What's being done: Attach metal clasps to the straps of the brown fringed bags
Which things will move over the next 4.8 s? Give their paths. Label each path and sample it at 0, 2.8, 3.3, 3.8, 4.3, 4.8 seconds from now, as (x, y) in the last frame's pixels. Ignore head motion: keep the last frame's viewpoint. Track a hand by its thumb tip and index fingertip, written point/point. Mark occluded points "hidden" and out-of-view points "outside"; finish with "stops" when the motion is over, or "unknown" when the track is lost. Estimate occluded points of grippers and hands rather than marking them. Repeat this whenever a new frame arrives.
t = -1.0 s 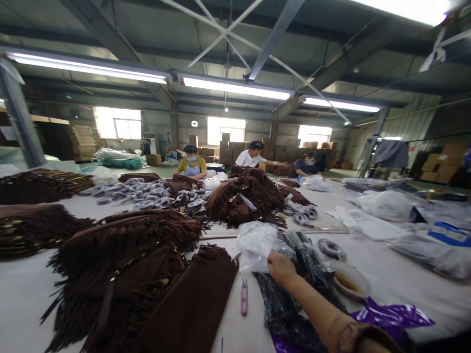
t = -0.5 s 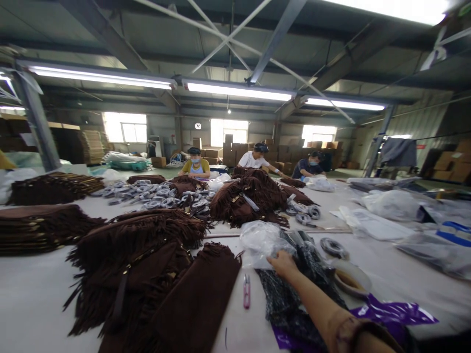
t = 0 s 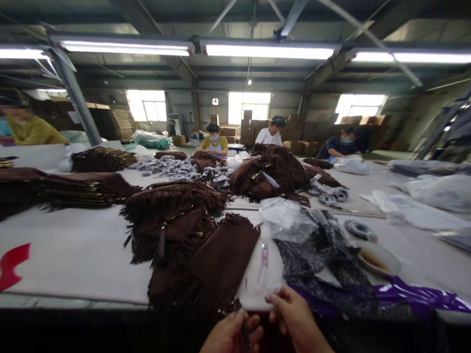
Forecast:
small white tissue wrapper: (261, 277) hidden hidden (258, 335) (265, 338) outside

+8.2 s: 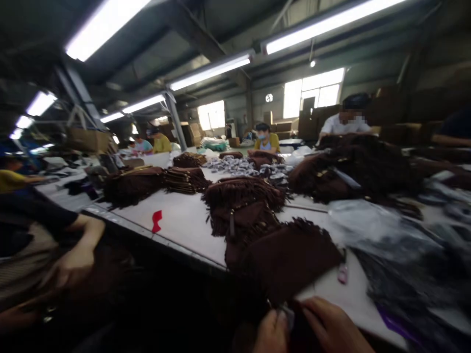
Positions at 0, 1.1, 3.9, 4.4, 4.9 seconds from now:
small white tissue wrapper: (287, 316) (288, 317) hidden hidden (296, 324)
left hand: (279, 293)/(282, 302) (294, 309)/(298, 322) unknown

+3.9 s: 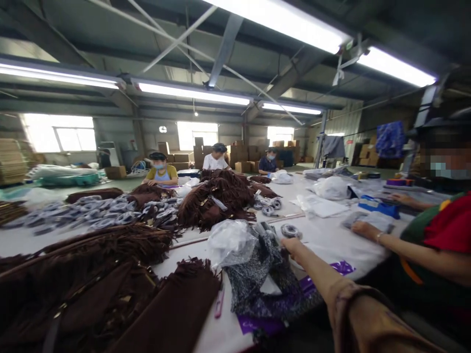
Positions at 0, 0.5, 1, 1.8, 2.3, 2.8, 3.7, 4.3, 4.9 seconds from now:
brown fringed bag: hidden hidden (166, 342) (162, 344) (164, 343) (163, 349) (161, 352) stops

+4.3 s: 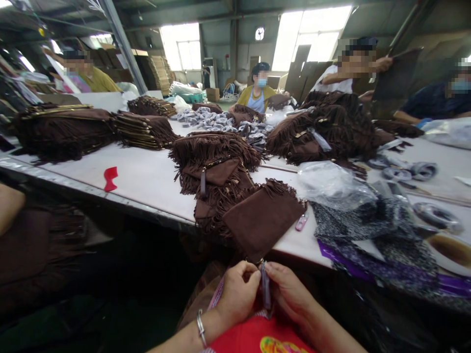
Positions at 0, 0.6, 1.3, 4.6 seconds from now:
small white tissue wrapper: (266, 287) (267, 287) (268, 289) (295, 233)
left hand: (259, 271)/(261, 277) (258, 279)/(267, 271) (260, 287)/(267, 267) unknown

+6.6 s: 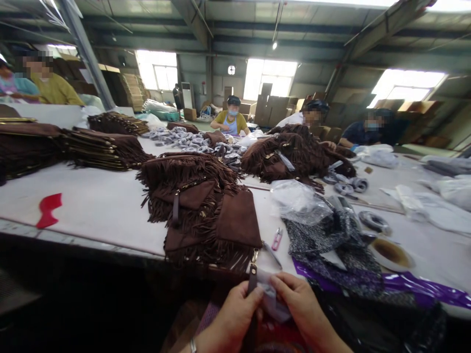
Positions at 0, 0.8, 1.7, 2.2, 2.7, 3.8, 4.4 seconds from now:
long white tissue wrapper: (273, 298) (275, 318) (280, 323) (277, 318) (275, 317) (284, 311) (271, 296)
brown wrist strap with metal clasp: (252, 284) (259, 281) (263, 286) (264, 288) (262, 288) (271, 288) (268, 285)
left hand: (267, 289)/(266, 294) (266, 278)/(262, 281) (267, 286)/(265, 288) (268, 287)/(265, 294) (262, 279)/(260, 288) (261, 284)/(265, 286) (255, 275)/(259, 277)
right hand: (270, 277)/(269, 290) (279, 311)/(283, 325) (281, 302)/(278, 307) (274, 308)/(273, 300) (270, 299)/(268, 306) (270, 274)/(267, 284) (269, 298)/(264, 296)

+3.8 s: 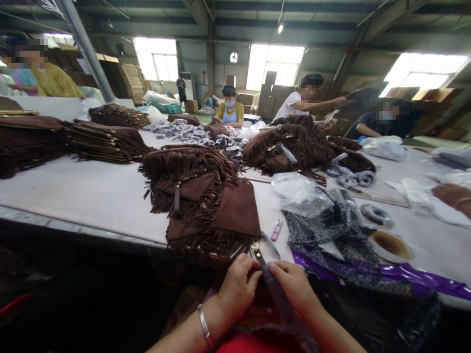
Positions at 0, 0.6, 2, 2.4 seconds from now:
long white tissue wrapper: (280, 297) (268, 283) (279, 302) (281, 309)
brown wrist strap with metal clasp: (268, 276) (265, 273) (275, 288) (274, 289)
left hand: (258, 272)/(262, 274) (253, 263)/(257, 266) (264, 274)/(269, 278) (261, 263)/(263, 269)
right hand: (267, 263)/(265, 272) (265, 285)/(261, 283) (277, 305)/(274, 309) (274, 274)/(267, 282)

